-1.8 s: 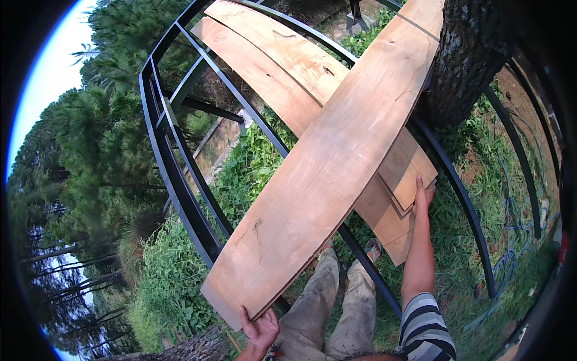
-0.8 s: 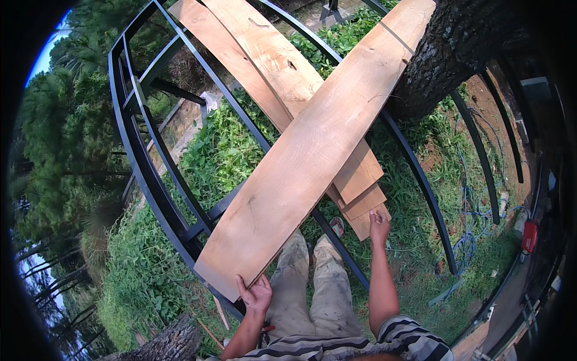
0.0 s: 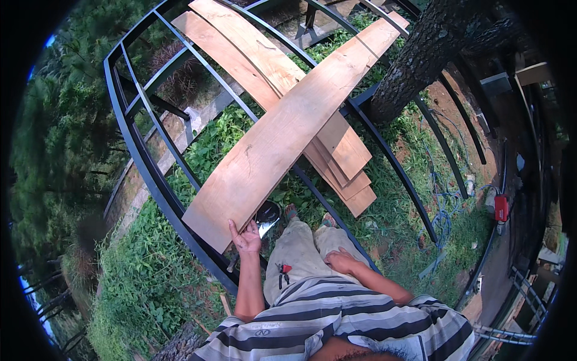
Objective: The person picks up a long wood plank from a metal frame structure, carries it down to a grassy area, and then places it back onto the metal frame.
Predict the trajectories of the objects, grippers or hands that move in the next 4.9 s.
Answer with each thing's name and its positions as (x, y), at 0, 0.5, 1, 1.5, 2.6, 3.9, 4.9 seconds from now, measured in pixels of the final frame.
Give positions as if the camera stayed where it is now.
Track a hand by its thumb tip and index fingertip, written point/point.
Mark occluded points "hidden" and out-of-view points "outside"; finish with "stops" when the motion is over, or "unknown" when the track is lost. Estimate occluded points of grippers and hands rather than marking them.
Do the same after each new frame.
bundle of long wood planks: (296, 117) (264, 95) (270, 77) (279, 22) (283, 38) (280, 11) (224, 26)
left hand: (228, 218)/(236, 213) (181, 188)/(192, 186) (135, 168)/(144, 171) (85, 125)/(98, 125) (114, 62)/(123, 61) (145, 48)/(154, 60) (172, 336)/(213, 331)
right hand: (329, 265)/(325, 263) (392, 129)/(393, 126) (360, 41)/(359, 56) (328, 20)/(323, 27) (325, 14)/(328, 26) (289, 7)/(287, 15) (233, 3)/(233, 11)

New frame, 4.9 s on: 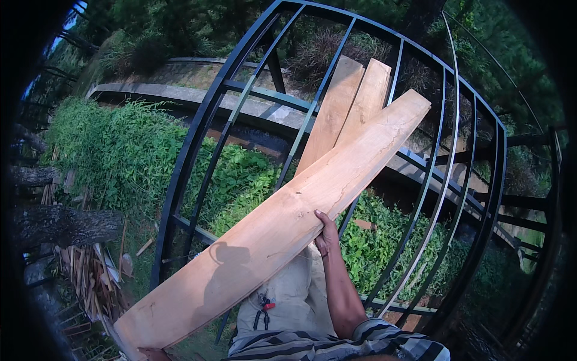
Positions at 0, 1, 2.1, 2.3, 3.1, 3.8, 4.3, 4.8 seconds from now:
bundle of long wood planks: (288, 217) (218, 360) outside outside outside (168, 348) (168, 340) (152, 351)
left hand: (128, 317)/(137, 316) outside outside outside outside outside outside outside
right hand: (318, 212)/(316, 207) (288, 262)/(285, 256) (256, 265)/(258, 259) (232, 281)/(236, 272) (185, 288)/(188, 280) (152, 286)/(155, 281) (159, 303)/(160, 298) (146, 313)/(147, 310)

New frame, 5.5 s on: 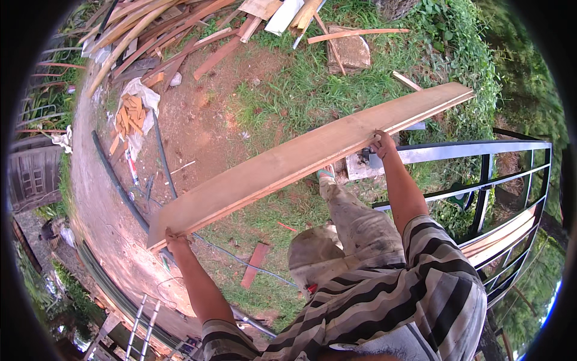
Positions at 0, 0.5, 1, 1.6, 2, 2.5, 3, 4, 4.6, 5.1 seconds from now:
bundle of long wood planks: (311, 152) (306, 108) (301, 127) (316, 89) (330, 93) (440, 123) stops
left hand: (164, 227)/(165, 226) (179, 140)/(183, 141) (188, 148)/(194, 149) (184, 154)/(192, 155) (193, 138)/(199, 141) (367, 208)/(364, 202) (371, 229)/(369, 227) (419, 236)/(415, 234) (478, 238)/(475, 234) (454, 249)/(452, 246)
right hand: (373, 131)/(372, 133) (389, 232)/(395, 230) (306, 280)/(312, 278) (260, 282)/(263, 275) (263, 268)/(264, 258) (302, 299)/(301, 290) (311, 314)/(309, 311) (403, 310)/(401, 308) (440, 294)/(438, 293) (451, 270)/(448, 269)

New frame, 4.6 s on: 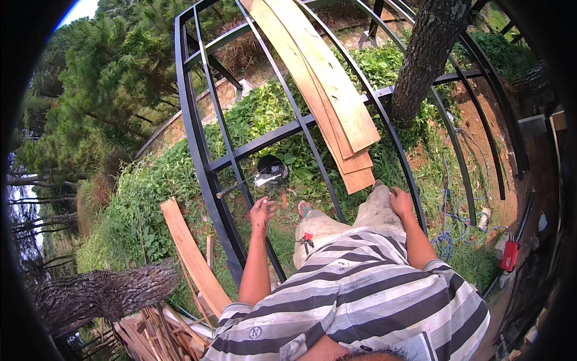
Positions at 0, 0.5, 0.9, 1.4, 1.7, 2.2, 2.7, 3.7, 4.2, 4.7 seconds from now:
pale wood planks with knot holes: (332, 72) (332, 72) (340, 103) (319, 78) (312, 77) (298, 77) (322, 59) (315, 88) (324, 99) (330, 98)
left hand: (268, 201)/(270, 199) (331, 156)/(330, 157) (340, 141)/(337, 147) (342, 136)/(338, 148) (333, 133)/(332, 145) (302, 136)/(301, 152) (357, 185)/(358, 194) (337, 192)/(347, 195) (347, 184)/(349, 193) (355, 180)/(358, 187)
right hand: (392, 192)/(394, 188) (371, 125)/(374, 126) (362, 125)/(362, 130) (361, 125)/(361, 126) (353, 124)/(353, 124) (328, 125)/(329, 126) (384, 165)/(382, 163) (344, 185)/(348, 168) (373, 170)/(373, 173) (376, 170)/(379, 170)

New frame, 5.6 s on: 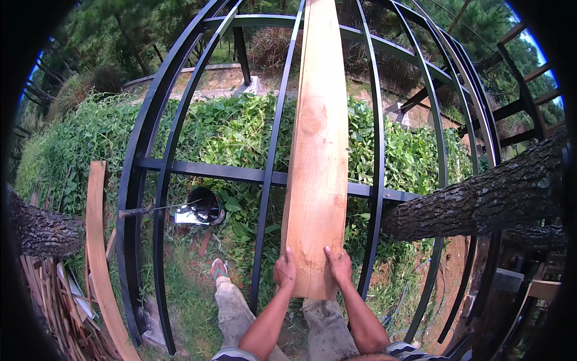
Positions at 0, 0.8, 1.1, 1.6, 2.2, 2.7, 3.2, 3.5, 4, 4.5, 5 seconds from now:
pale wood planks with knot holes: (321, 140) (319, 149) (319, 151) (336, 164) (330, 160) (308, 96) stops
reddish wood plank: (290, 171) (301, 166) (310, 158) (321, 175) (306, 169) (297, 64) stops
left hand: (287, 250)/(287, 259) (293, 258)/(282, 255) (297, 259)/(289, 260) (322, 261)/(309, 265) (311, 258)/(295, 262) (264, 273)/(270, 274) (159, 305)/(163, 309) (157, 278)/(163, 281) (180, 180)/(186, 190) (187, 82)/(190, 105) (210, 87)/(211, 107)
right hand: (325, 251)/(333, 254) (318, 261)/(324, 258) (323, 262)/(324, 264) (348, 262)/(349, 267) (338, 259)/(340, 262) (331, 323)/(345, 317) (323, 358)/outside (359, 360)/(394, 345) (370, 202)/(379, 181) (418, 189)/(403, 188) (474, 128)/(466, 135)

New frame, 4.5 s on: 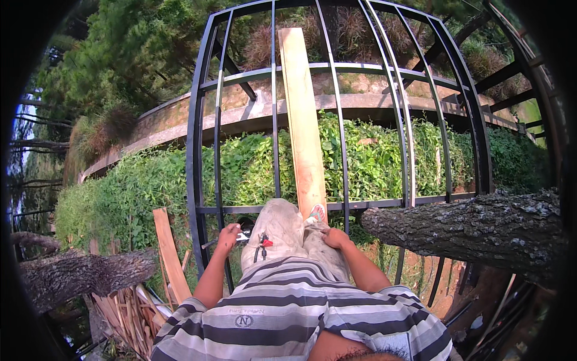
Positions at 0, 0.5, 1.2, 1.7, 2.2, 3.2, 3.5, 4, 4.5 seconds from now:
left hand: (241, 225)/(242, 225) (244, 210)/(246, 215) (225, 110)/(226, 109) (230, 115)/(233, 119) (244, 73)/(245, 76) (244, 47)/(246, 51) (248, 56)/(249, 61) (258, 38)/(258, 43) (285, 56)/(285, 61)
right hand: (324, 235)/(325, 230) (363, 201)/(364, 200) (364, 105)/(366, 109) (354, 73)/(355, 78) (361, 64)/(363, 69) (354, 27)/(356, 32) (354, 24)/(356, 28) (361, 24)/(362, 28) (322, 46)/(324, 50)

